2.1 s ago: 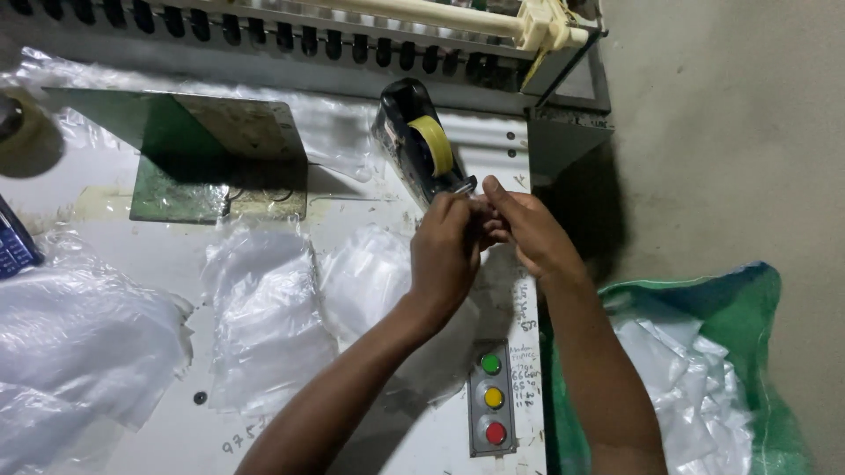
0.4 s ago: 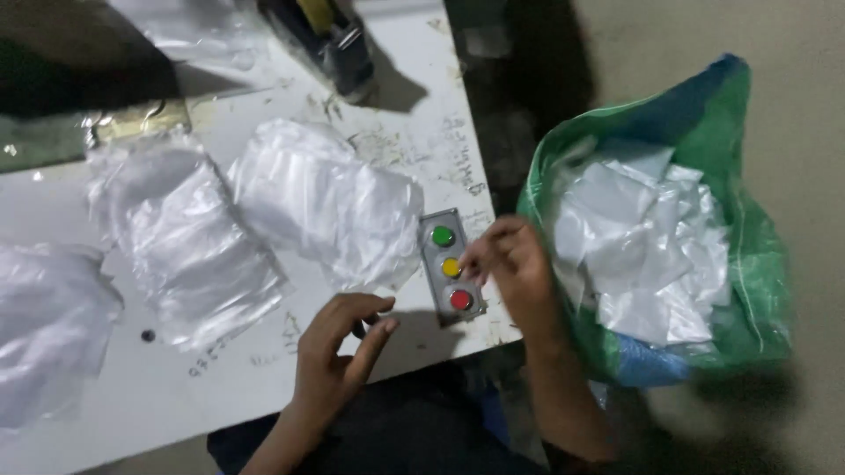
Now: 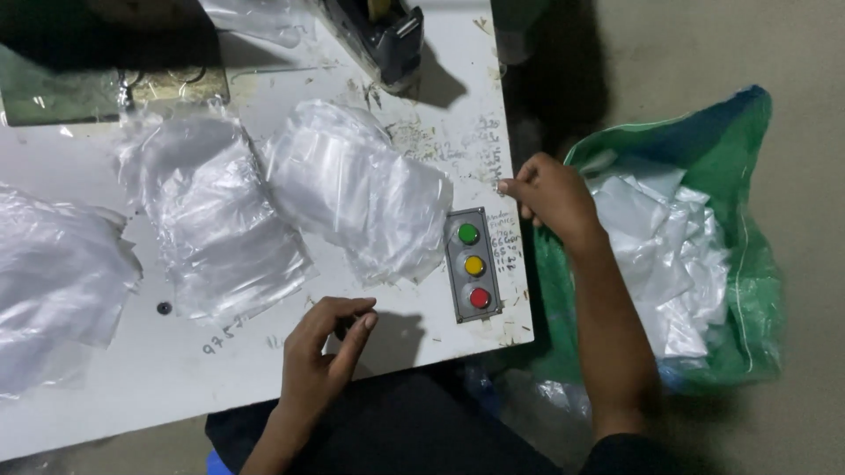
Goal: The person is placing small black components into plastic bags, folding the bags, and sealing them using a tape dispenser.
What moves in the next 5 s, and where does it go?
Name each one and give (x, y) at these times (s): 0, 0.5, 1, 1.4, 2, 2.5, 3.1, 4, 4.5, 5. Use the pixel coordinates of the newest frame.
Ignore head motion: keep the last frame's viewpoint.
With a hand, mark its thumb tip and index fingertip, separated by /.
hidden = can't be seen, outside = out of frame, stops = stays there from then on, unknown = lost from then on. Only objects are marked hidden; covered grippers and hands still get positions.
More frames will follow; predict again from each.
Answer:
stack of clear plastic bags: (211, 218) (211, 218) (211, 218) (211, 218) (225, 231) (343, 344) (343, 299) (351, 292) (336, 297) (285, 330)
single clear plastic bag: hidden hidden hidden hidden hidden hidden hidden (44, 268) (119, 312) (218, 309)
left hand: (371, 318)/(372, 305) (279, 294)/(277, 279) (167, 252)/(162, 243) (171, 199)/(103, 191) (208, 272)/(209, 242) (318, 340)/(329, 324) (330, 320)/(331, 316) (44, 284)/(66, 300) (157, 299)/(152, 315) (251, 314)/(249, 319)
right hand: (500, 183)/(519, 188) (520, 249)/(532, 228) (498, 261)/(477, 232) (486, 280)/(466, 228) (432, 288)/(462, 230) (411, 327)/(396, 277) (350, 331)/(363, 275) (336, 304)/(352, 258) (323, 314)/(335, 276) (279, 331)/(281, 303)

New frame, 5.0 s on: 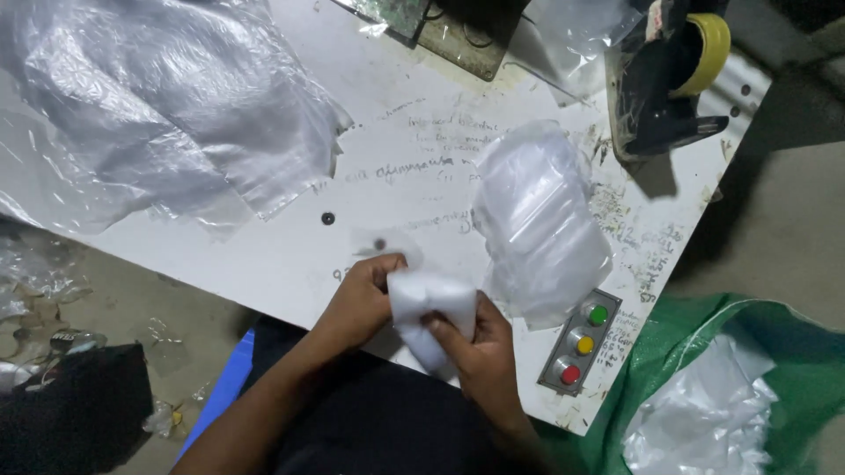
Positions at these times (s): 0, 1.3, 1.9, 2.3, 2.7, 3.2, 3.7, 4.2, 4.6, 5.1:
stack of clear plastic bags: (430, 311) (451, 262) (446, 246) (427, 286) (422, 327) (424, 336) (428, 285) (455, 282) (474, 292) (770, 428)
single clear plastic bag: (389, 257) (451, 262) (446, 246) (427, 286) (423, 327) (425, 336) (430, 286) (457, 283) (475, 293) (771, 428)
piece of clear tape: hidden hidden hidden hidden hidden hidden hidden (687, 171) (488, 311) hidden
left hand: (413, 280)/(411, 283) (435, 283)/(429, 271) (427, 243)/(448, 227) (419, 274)/(419, 266) (420, 297)/(414, 287) (427, 302)/(415, 294) (411, 303)/(402, 313) (450, 319)/(446, 324) (474, 316)/(471, 322) (559, 276)/(544, 271)
right hand: (436, 314)/(444, 288) (518, 281)/(503, 270) (459, 260)/(461, 242) (422, 327)/(447, 282) (441, 311)/(443, 287) (444, 299)/(450, 275) (703, 90)/(726, 82) (689, 168)/(675, 195) (491, 304)/(486, 321) (749, 424)/(783, 450)

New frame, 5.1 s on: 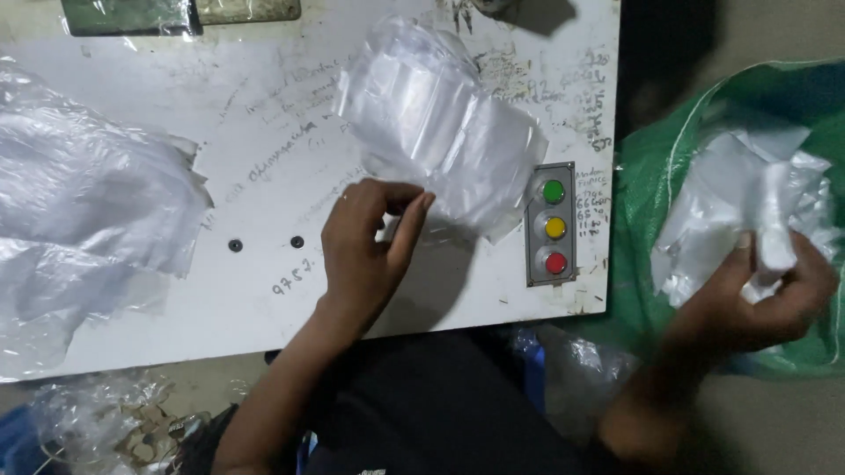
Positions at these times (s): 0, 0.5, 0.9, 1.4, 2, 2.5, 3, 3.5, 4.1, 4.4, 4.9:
stack of clear plastic bags: (772, 222) (699, 225) (699, 225) (699, 225) hidden hidden hidden hidden hidden hidden hidden
stack of clear plastic bags: (438, 129) (435, 137) (431, 146) (431, 179) (409, 324) (411, 278) (416, 297) (425, 250) (393, 259) (401, 232) (381, 243)
single clear plastic bag: (772, 222) (699, 225) (699, 225) (699, 225) hidden hidden hidden hidden hidden hidden hidden
single clear plastic bag: hidden hidden hidden hidden hidden hidden (141, 201) (130, 189) (232, 240) (302, 248) (316, 231)
left hand: (435, 196)/(420, 199) (410, 124)/(401, 142) (386, 122)/(378, 116) (423, 192)/(411, 195) (366, 332)/(335, 367) (367, 299)/(377, 293) (162, 228)/(150, 235) (160, 235)/(164, 241) (310, 259)/(286, 265) (265, 224)/(290, 244) (350, 251)/(351, 253)
right hand: (747, 228)/(789, 240) (462, 131)/(492, 68) (415, 163)/(455, 101) (429, 172)/(439, 149) (455, 310)/(456, 256) (382, 327)/(417, 243) (389, 324)/(390, 297) (385, 275)/(398, 246) (362, 290)/(368, 260) (368, 264)/(376, 241) (378, 269)/(361, 236)

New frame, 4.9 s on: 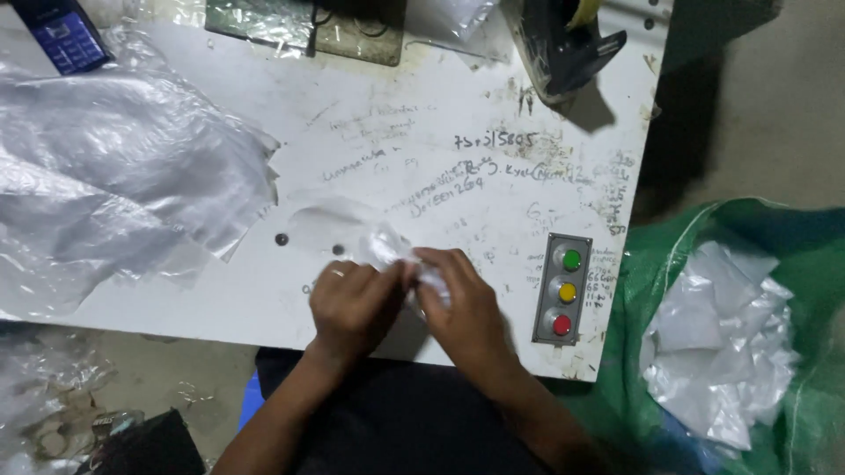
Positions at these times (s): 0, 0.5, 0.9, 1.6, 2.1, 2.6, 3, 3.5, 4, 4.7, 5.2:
stack of clear plastic bags: (412, 267) (401, 253) (423, 231) (414, 269) (418, 316) (415, 312) (413, 322) (418, 299) (394, 245) (418, 239) (436, 285)
single clear plastic bag: (376, 240) (401, 253) (423, 231) (414, 269) (418, 316) (415, 312) (413, 322) (418, 299) (394, 245) (418, 239) (436, 285)
piece of clear tape: hidden hidden hidden hidden hidden hidden hidden hidden (625, 50) (456, 262) hidden
left hand: (403, 265)/(402, 266) (460, 288)/(459, 280) (433, 262)/(432, 219) (401, 257)/(398, 249) (414, 291)/(409, 279) (404, 287)/(403, 266) (406, 286)/(396, 274) (404, 284)/(392, 285) (403, 282)/(396, 287) (438, 271)/(433, 275) (430, 278)/(413, 252)
right hand: (420, 287)/(414, 254) (456, 271)/(448, 260) (441, 245)/(457, 231) (410, 340)/(416, 299) (432, 303)/(435, 275) (433, 303)/(440, 266) (430, 296)/(435, 288) (511, 190)/(512, 170) (629, 53)/(645, 82) (458, 264)/(461, 284) (441, 264)/(461, 291)

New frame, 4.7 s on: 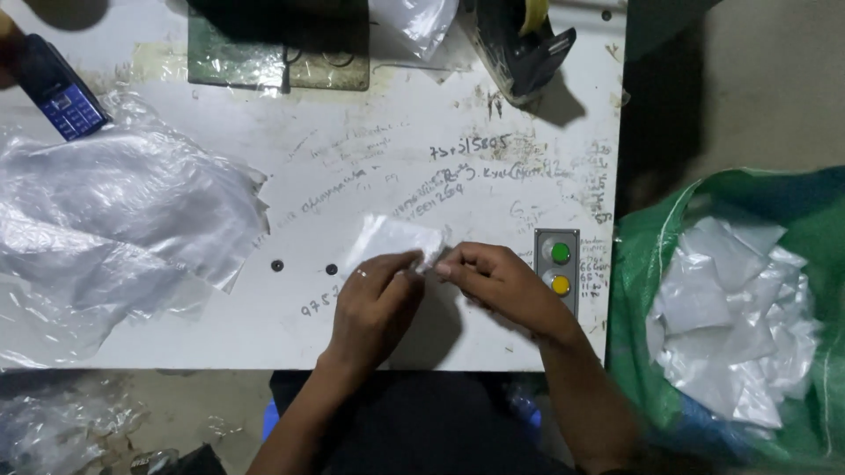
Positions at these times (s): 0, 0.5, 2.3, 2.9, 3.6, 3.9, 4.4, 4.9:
stack of clear plastic bags: (399, 247) (427, 290) hidden hidden hidden hidden hidden hidden
stack of clear plastic bags: (415, 24) (415, 24) (415, 24) (415, 24) (415, 24) (415, 24) (415, 24) outside
single clear plastic bag: (399, 247) (427, 290) hidden hidden hidden hidden hidden hidden
left hand: (423, 275)/(418, 279) (418, 283)/(400, 260) (391, 229)/(386, 214) (338, 115)/(334, 103) (353, 125)/(349, 113) stops
right hand: (438, 266)/(444, 284) (430, 269)/(454, 294) (333, 52)/(329, 181) (419, 183)/(423, 192) (428, 165)/(424, 175) (428, 169)/(418, 188) (450, 52)/(461, 57) outside

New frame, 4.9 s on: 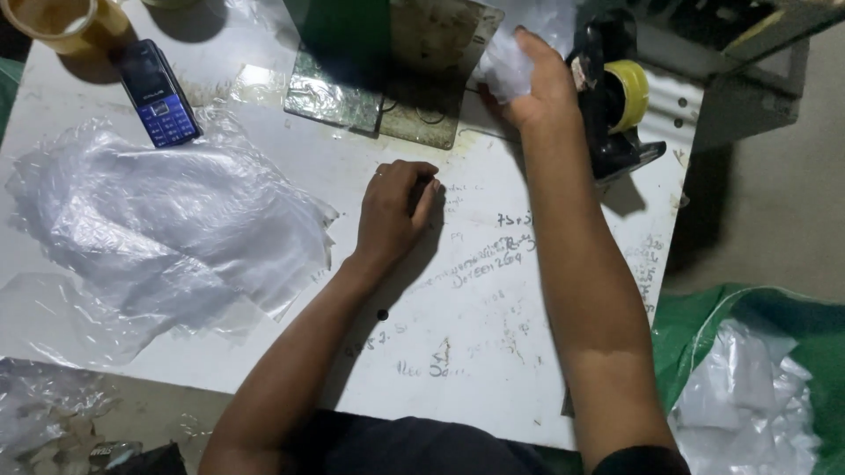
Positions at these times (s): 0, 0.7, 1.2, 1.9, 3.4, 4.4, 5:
stack of clear plastic bags: (515, 59) (575, 260) (630, 307) (492, 434) (524, 383) (517, 391) (510, 386)
stack of clear plastic bags: hidden outside (209, 21) (430, 251) stops
single clear plastic bag: hidden hidden hidden hidden (285, 240) (287, 268) (309, 273)
left hand: (433, 186)/(431, 175) outside (235, 55)/(157, 40) (454, 430)/(434, 382) (291, 266)/(273, 270) (293, 294)/(286, 300) (312, 300)/(309, 303)
right hand: (516, 30)/(513, 34) (578, 281)/(602, 277) (639, 331)/(692, 319) outside/(518, 474) (521, 387)/(529, 354) (507, 389)/(522, 351) (501, 392)/(516, 357)

